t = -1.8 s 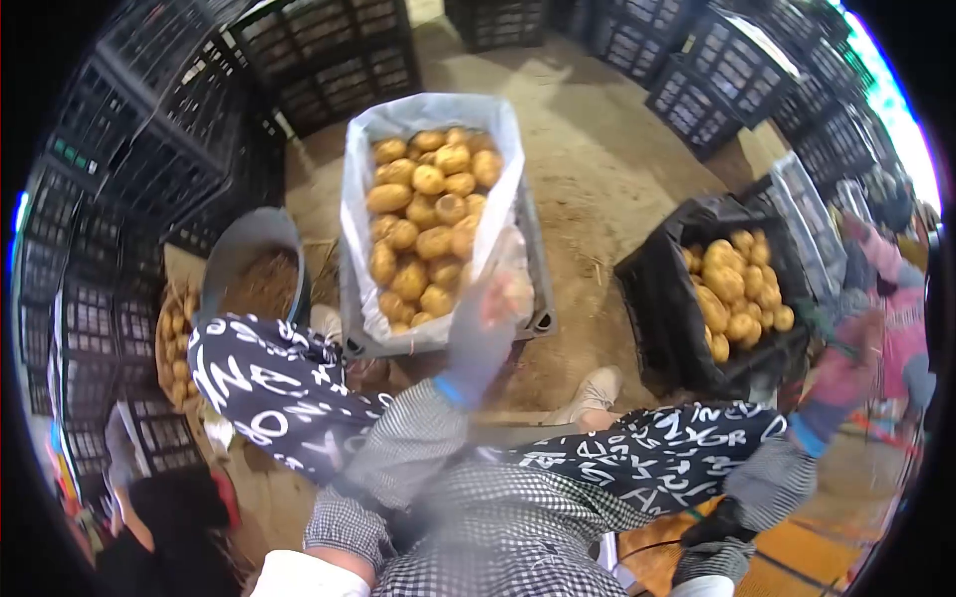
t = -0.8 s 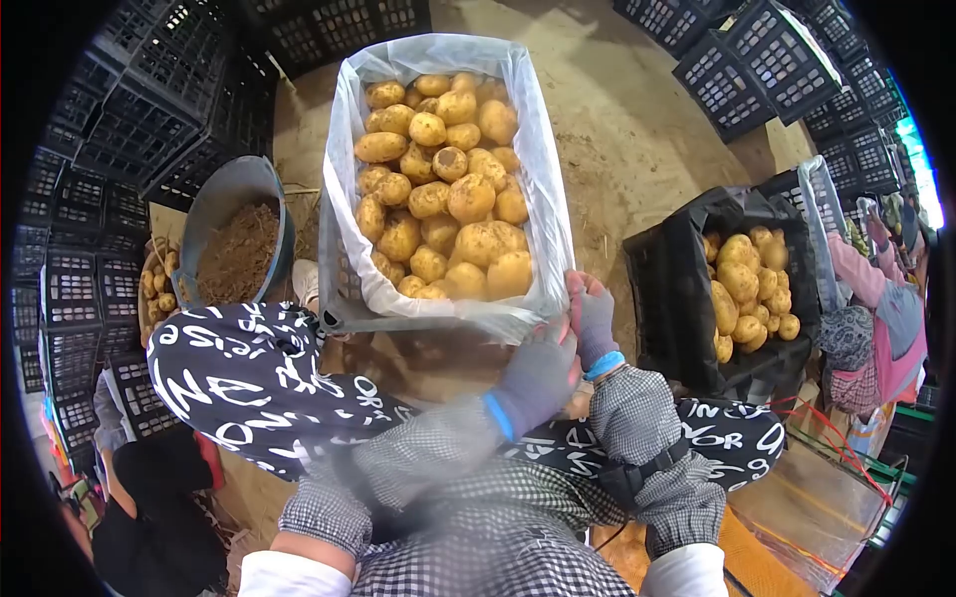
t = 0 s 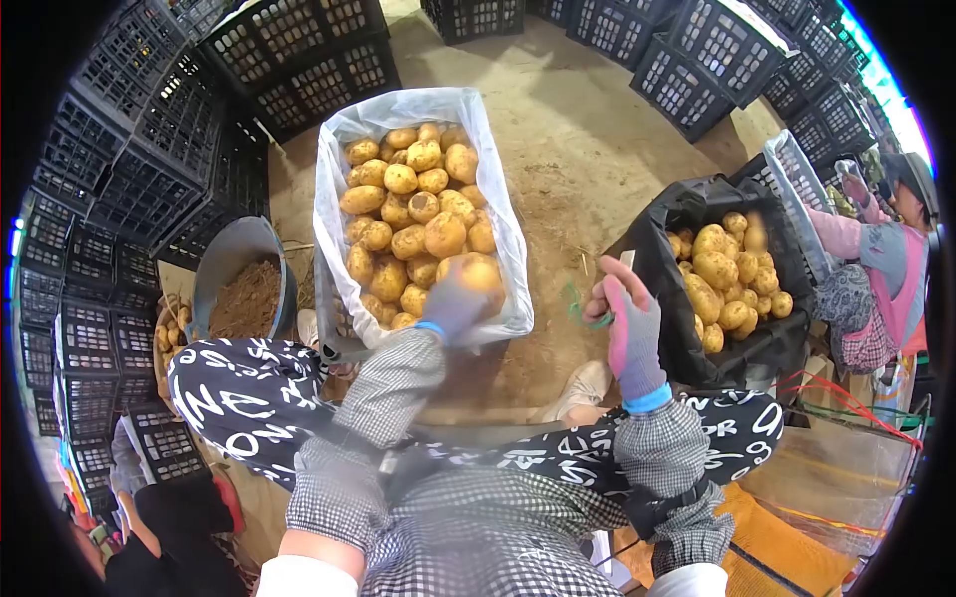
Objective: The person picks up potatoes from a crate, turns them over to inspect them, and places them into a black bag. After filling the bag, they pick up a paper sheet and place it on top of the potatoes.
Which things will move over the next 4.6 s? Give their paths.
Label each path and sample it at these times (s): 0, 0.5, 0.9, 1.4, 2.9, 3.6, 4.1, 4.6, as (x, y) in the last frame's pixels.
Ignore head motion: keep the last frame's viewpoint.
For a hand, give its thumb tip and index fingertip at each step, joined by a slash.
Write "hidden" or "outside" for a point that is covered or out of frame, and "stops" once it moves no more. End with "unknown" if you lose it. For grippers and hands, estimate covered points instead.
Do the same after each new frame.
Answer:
large oblong yellow potato: (478, 275) (508, 322) (510, 318) (506, 315) (515, 333) hidden hidden hidden
speckled oval potato: (445, 234) (445, 234) (445, 234) (445, 234) (445, 234) (449, 229) (535, 273) (508, 326)
small knife with green cord: (623, 266) (560, 272) (564, 270) (559, 266) (550, 281) (601, 272) (642, 265) hidden
left hand: (490, 292)/(469, 266) (515, 360)/(496, 283) (511, 356)/(494, 285) (513, 356)/(489, 282) (492, 359)/(508, 307) (467, 239)/(437, 203) (549, 304)/(527, 227) (516, 343)/(512, 295)
right hand: (611, 283)/(605, 264) (521, 335)/(536, 285) (522, 329)/(537, 283) (518, 331)/(538, 279) (549, 316)/(541, 296) unknown

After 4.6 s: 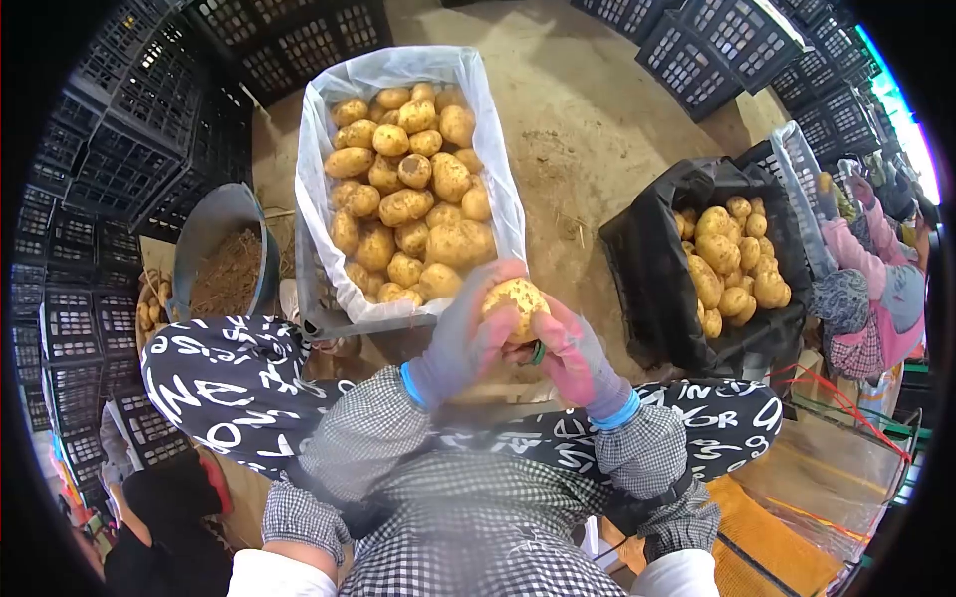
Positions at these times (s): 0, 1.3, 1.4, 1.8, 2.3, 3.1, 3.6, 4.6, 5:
small knife with green cord: hidden (520, 296) (505, 303) hidden hidden hidden hidden hidden (735, 230)
left hand: (521, 326)/(515, 270) (515, 325)/(516, 271) (513, 328)/(513, 273) (516, 331)/(498, 260) (525, 349)/(516, 284) (516, 321)/(505, 260) (494, 295)/(509, 269) (478, 217)/(473, 192) (493, 210)/(471, 177)
right hand: (551, 318)/(514, 295) (535, 325)/(529, 286) (530, 332)/(520, 295) (515, 318)/(526, 274) (533, 306)/(523, 286) (532, 326)/(533, 267) (518, 332)/(530, 275) unknown

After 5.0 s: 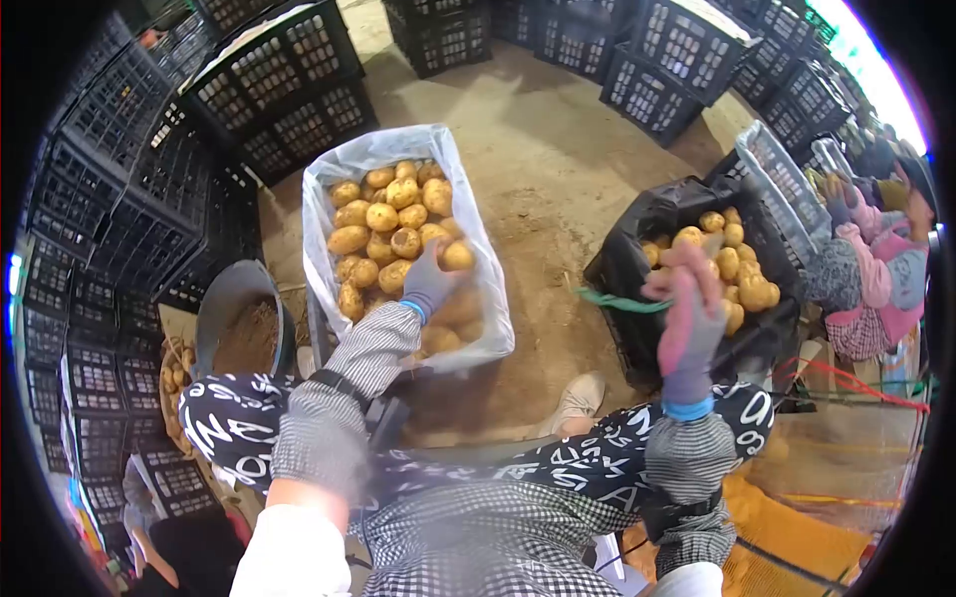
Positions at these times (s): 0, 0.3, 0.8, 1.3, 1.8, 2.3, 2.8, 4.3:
small pale yellow potato: (456, 255) (506, 324) (512, 334) (513, 339) (619, 330) hidden hidden hidden
round yellow potato: hidden hidden hidden hidden (426, 243) (439, 249) (462, 260) (468, 336)
small knife with green cord: (666, 251) (523, 298) (546, 293) (538, 292) (633, 295) (679, 327) (773, 404) hidden
left hand: (472, 272)/(451, 245) (504, 349)/(482, 294) (509, 360)/(505, 309) (505, 364)/(502, 311) (428, 248)/(418, 232) (442, 213)/(440, 197) (446, 251)/(472, 224) (463, 366)/(455, 311)
right hand: (681, 275)/(679, 243) (509, 336)/(503, 309) (517, 357)/(522, 307) (522, 352)/(511, 310) (626, 340)/(610, 310) unknown

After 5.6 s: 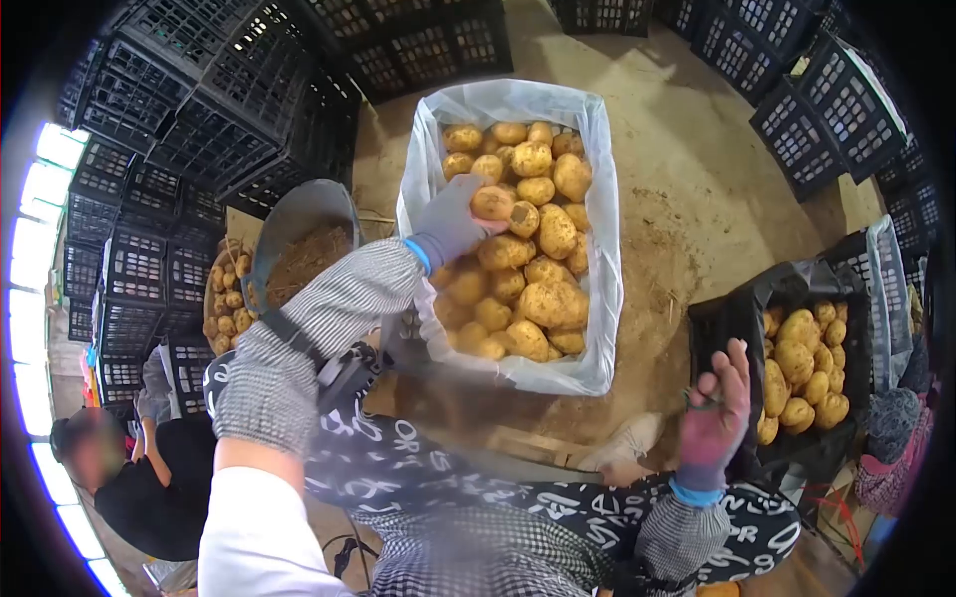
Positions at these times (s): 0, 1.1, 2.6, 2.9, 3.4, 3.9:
small knife with green cord: hidden hidden (571, 396) (571, 391) (559, 381) (586, 372)
left hand: (501, 226)/(485, 182) (481, 247)/(473, 228) (576, 427)/(570, 358) (569, 420)/(564, 354) (565, 419)/(568, 358) (572, 396)/(561, 369)

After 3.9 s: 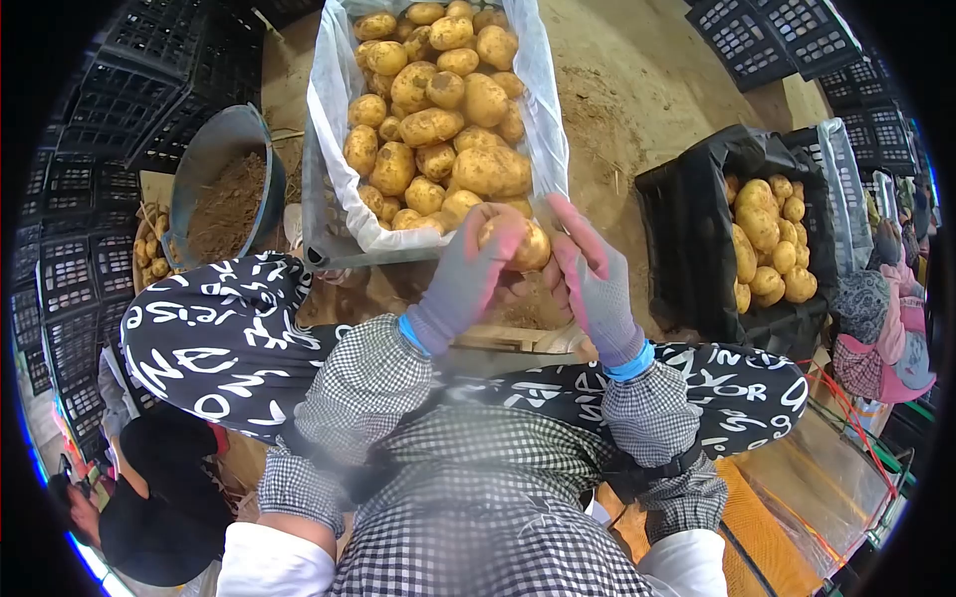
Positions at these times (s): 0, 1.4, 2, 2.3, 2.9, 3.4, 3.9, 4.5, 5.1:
round dirt-patched potato: (517, 243) (521, 248) (518, 231) (529, 224) (534, 232) (522, 244) (511, 240) (514, 240) (524, 227)
small knife with green cord: (545, 213) (540, 224) (550, 220) (560, 205) (568, 208) (526, 239) (524, 235) (525, 235) (597, 201)
left hand: (535, 238)/(514, 218) (540, 275)/(520, 227) (537, 254)/(517, 213) (541, 245)/(530, 203) (531, 223)/(537, 204) (496, 219)/(535, 236) (490, 212)/(527, 227) (496, 215)/(528, 222) (520, 223)/(522, 205)
right hand: (561, 237)/(556, 203) (555, 247)/(546, 217) (558, 250)/(553, 213) (574, 233)/(569, 197) (577, 233)/(573, 198) (541, 272)/(529, 241) (543, 267)/(533, 228) (544, 269)/(535, 228) (584, 237)/(578, 204)

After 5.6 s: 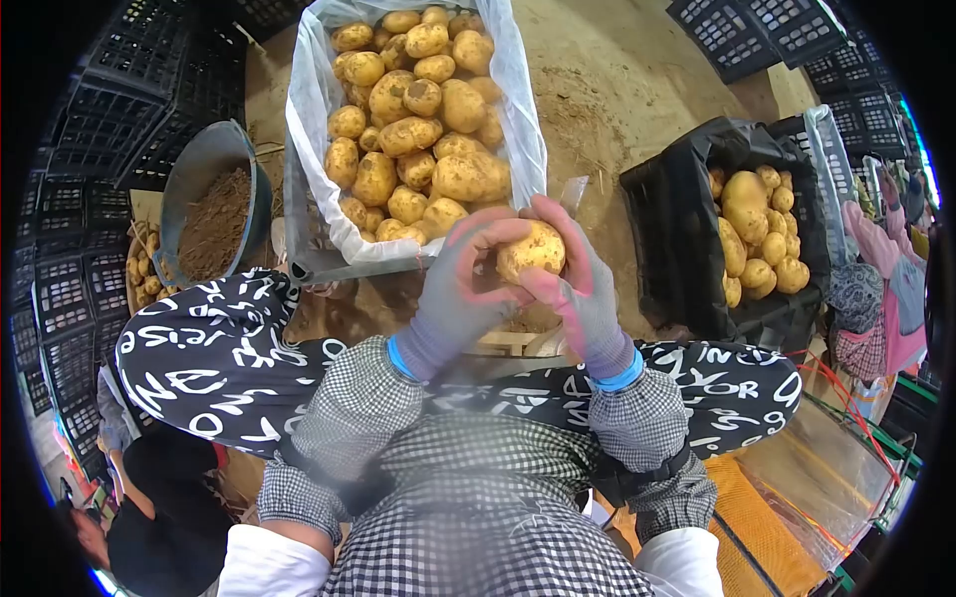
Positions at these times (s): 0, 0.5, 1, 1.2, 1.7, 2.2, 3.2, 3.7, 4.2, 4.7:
round dirt-patched potato: (530, 252) (511, 237) (490, 255) (476, 248) (489, 257) (499, 256) (504, 248) (525, 243) hidden hidden
small knife with green cord: (572, 199) (562, 208) (554, 217) (520, 247) (497, 258) (520, 237) (545, 230) (587, 217) (625, 206) (657, 198)
left hand: (530, 301)/(519, 229) (495, 252)/(516, 209) (455, 208)/(509, 220) (435, 201)/(499, 228) (458, 211)/(513, 235) (473, 215)/(518, 228) (525, 272)/(514, 216) (543, 274)/(539, 207) (387, 121)/(375, 102) (383, 131)/(375, 101)
right hand: (531, 271)/(541, 202) (581, 223)/(535, 203) (533, 271)/(522, 236) (543, 259)/(528, 224) (521, 285)/(508, 245) (533, 267)/(528, 226) (562, 258)/(555, 216) (560, 259)/(560, 224) (713, 227)/(710, 200) (639, 231)/(634, 202)

